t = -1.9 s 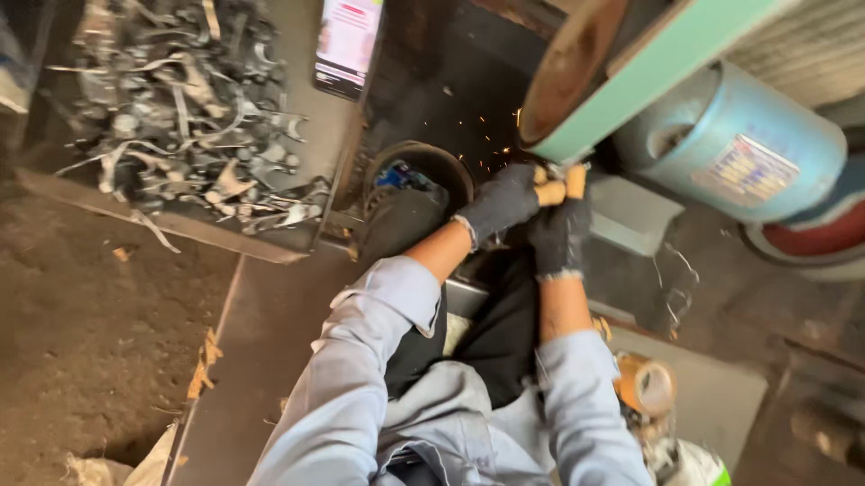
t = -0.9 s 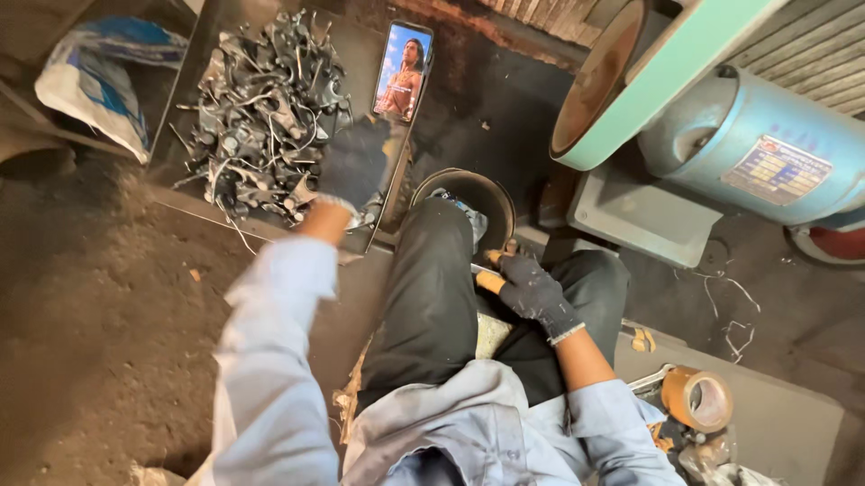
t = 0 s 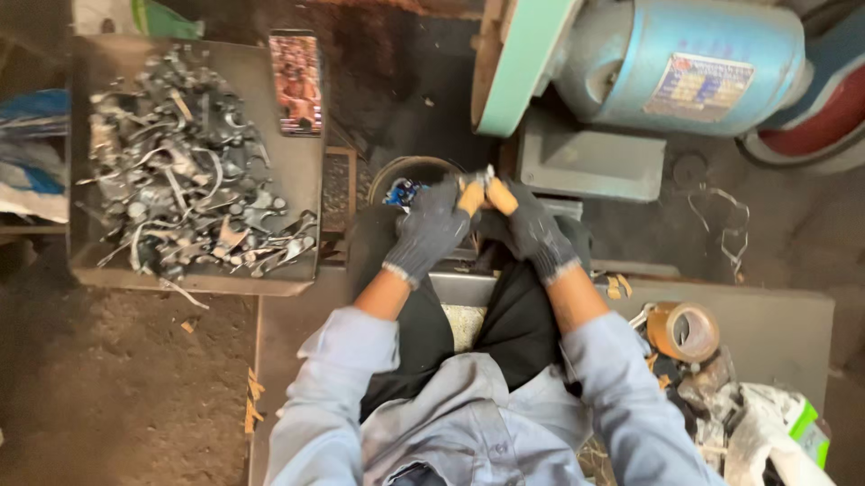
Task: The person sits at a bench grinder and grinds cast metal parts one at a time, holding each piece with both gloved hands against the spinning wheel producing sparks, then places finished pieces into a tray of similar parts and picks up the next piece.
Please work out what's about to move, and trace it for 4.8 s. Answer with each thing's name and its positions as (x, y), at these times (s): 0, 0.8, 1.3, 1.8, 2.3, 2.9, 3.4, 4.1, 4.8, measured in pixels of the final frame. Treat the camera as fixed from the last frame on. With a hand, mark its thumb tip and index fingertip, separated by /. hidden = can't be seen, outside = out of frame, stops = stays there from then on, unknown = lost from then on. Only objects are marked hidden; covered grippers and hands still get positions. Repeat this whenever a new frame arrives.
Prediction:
cast metal fork: (482, 178) (511, 141) (518, 140) (493, 135) (518, 174) (488, 151) (487, 148) (483, 148) (516, 149)
left hand: (473, 196)/(465, 190) (510, 146)/(504, 148) (520, 142)/(514, 141) (497, 137)/(497, 141) (510, 189)/(500, 166) (487, 168)/(482, 164) (488, 163)/(480, 151) (479, 159)/(483, 151) (521, 158)/(517, 154)
right hand: (493, 189)/(475, 193) (524, 147)/(520, 146) (535, 146)/(523, 150) (515, 138)/(509, 139) (516, 178)/(531, 156) (491, 150)/(491, 154) (504, 152)/(480, 148) (493, 153)/(490, 151) (529, 159)/(518, 156)

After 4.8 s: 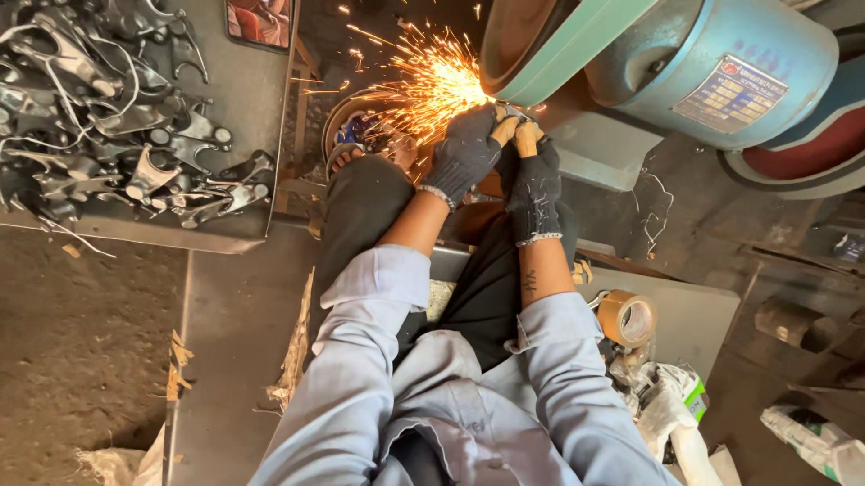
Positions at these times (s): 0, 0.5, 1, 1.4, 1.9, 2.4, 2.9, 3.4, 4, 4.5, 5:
cast metal fork: (512, 112) (495, 152) (480, 115) (488, 157) (501, 156) (493, 128) (468, 105) (516, 122) (490, 201) hidden hidden
cast metal fork: (247, 169) (247, 169) (247, 169) (247, 169) (247, 169) (247, 169) (247, 169) (247, 169) (247, 169) (247, 169) (231, 117)
left hand: (515, 123)/(510, 117) (486, 190)/(481, 147) (485, 136)/(492, 121) (478, 187)/(483, 136) (499, 200)/(508, 174) (482, 137)/(498, 130) (467, 119)/(462, 111) (516, 143)/(501, 132) (482, 187)/(503, 155) (351, 184)/(348, 166) (248, 133)/(249, 114)
right hand: (526, 127)/(512, 120) (486, 172)/(498, 146) (472, 127)/(465, 128) (472, 179)/(478, 152) (493, 195)/(491, 143) (482, 167)/(504, 113) (479, 121)/(471, 127) (530, 122)/(520, 117) (486, 237)/(481, 209) (447, 278)/(433, 211) (462, 252)/(435, 208)

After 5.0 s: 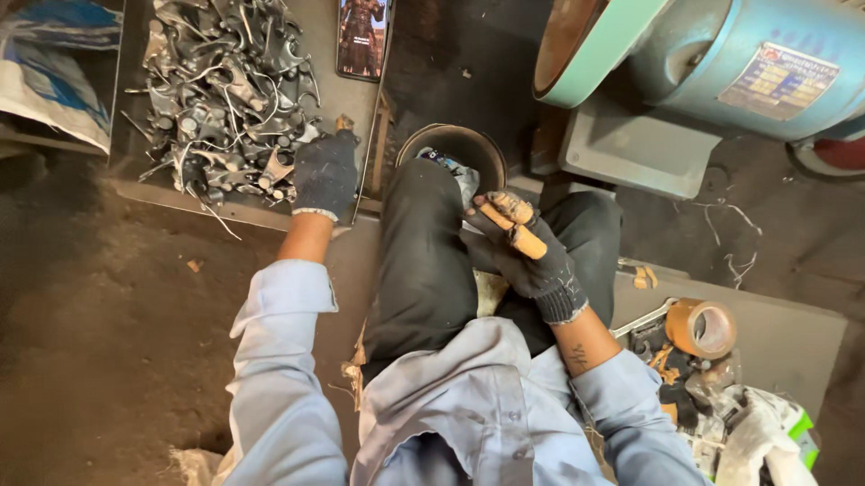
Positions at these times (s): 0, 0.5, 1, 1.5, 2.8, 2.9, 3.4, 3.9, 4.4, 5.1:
cast metal fork: (334, 139) (345, 116) (523, 205) (538, 128) (571, 128) (575, 132) (552, 133) (552, 125) (550, 126) (547, 117)
left hand: (345, 152)/(347, 138) (343, 153)/(333, 141) (506, 187)/(504, 169) (537, 145)/(523, 134) (569, 137)/(570, 135) (567, 144)/(571, 136) (541, 151)/(534, 136) (543, 143)/(534, 137) (546, 138)/(547, 133) (540, 126)/(543, 119)
right hand: (521, 231)/(496, 197) (590, 268)/(574, 256) (556, 201)/(535, 192) (553, 129)/(529, 129) (579, 144)/(574, 135) (579, 148)/(592, 126) (557, 138)/(546, 134) (549, 130)/(547, 133) stops

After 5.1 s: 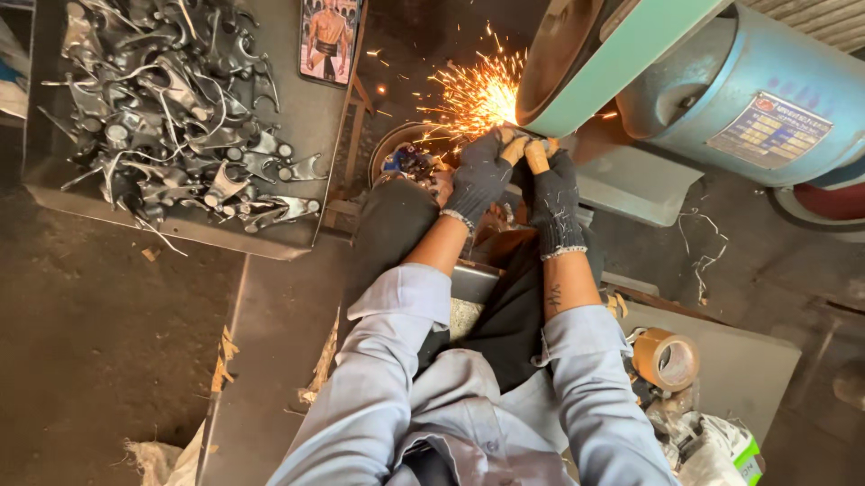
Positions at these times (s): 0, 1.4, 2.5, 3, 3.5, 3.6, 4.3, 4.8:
cast metal fork: (528, 134) (537, 176) (520, 213) (521, 152) (528, 171) (526, 162) (560, 143) hidden
cast metal fork: (300, 169) (300, 169) (300, 169) (300, 169) (300, 169) (300, 169) (300, 169) (306, 145)
left hand: (520, 142)/(524, 134) (534, 213)/(542, 178) (530, 261)/(537, 196) (519, 161)/(532, 161) (533, 207)/(541, 171) (529, 177)/(525, 157) (558, 155)/(560, 162) (325, 160)/(322, 151)
right hand: (534, 143)/(529, 143) (533, 212)/(525, 167) (517, 259)/(523, 219) (509, 166)/(506, 149) (541, 179)/(522, 179) (534, 162)/(520, 158) (579, 127)/(572, 138) (505, 207)/(508, 192)

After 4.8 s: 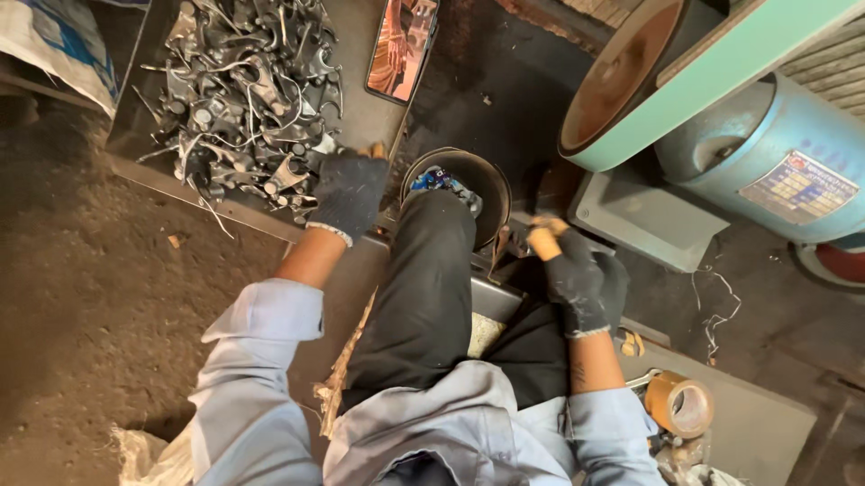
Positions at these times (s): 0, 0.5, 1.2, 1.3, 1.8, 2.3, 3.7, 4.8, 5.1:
cast metal fork: (359, 154) (410, 141) (528, 250) (534, 248) (562, 171) (575, 173) (558, 169) (570, 175) (563, 171)
left hand: (372, 170)/(370, 162) (420, 165)/(411, 145) (519, 264)/(510, 239) (521, 248)/(512, 235) (553, 192)/(540, 183) (554, 177)/(554, 178) (532, 188)/(531, 175) (546, 188)/(553, 178) (549, 179)/(552, 172)
right hand: (538, 234)/(541, 221) (483, 260)/(478, 244) (542, 235)/(524, 232) (550, 239)/(528, 234) (562, 170)/(541, 168) (572, 177)/(563, 174) (550, 177)/(544, 177) (559, 177)/(553, 178) (564, 181)/(556, 181)

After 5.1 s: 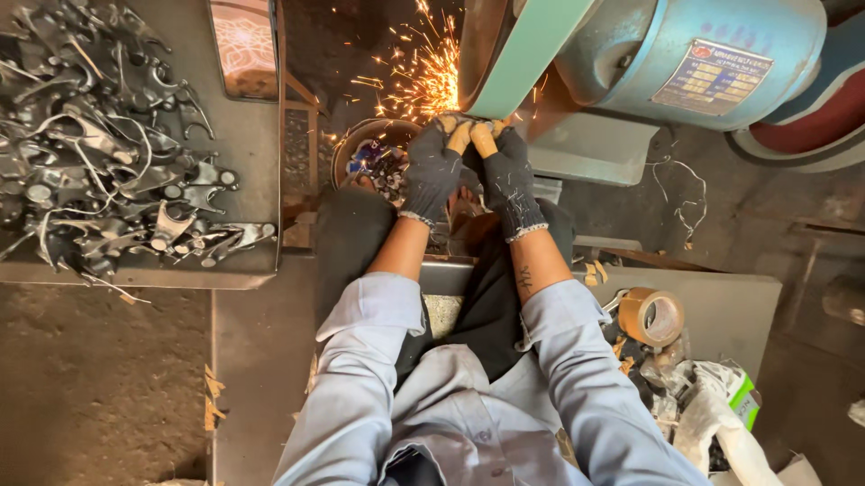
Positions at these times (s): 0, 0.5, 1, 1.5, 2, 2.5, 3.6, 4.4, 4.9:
cast metal fork: (469, 120) (492, 123) (494, 120) (491, 179) (474, 132) (486, 203) (492, 172) (482, 151) (491, 123)
left hand: (464, 129)/(466, 119) (489, 131)/(484, 126) (502, 132)/(502, 124) (494, 209)/(490, 158) (472, 153)/(487, 141) (472, 240)/(465, 190) (497, 219)/(504, 194) (491, 181)/(491, 149) (493, 136)/(486, 134)
right hand: (479, 126)/(472, 128) (501, 128)/(491, 122) (517, 136)/(507, 130) (487, 204)/(502, 158) (457, 177)/(463, 150) (465, 233)/(478, 190) (491, 216)/(489, 191) (481, 165)/(476, 155) (505, 135)/(496, 136)

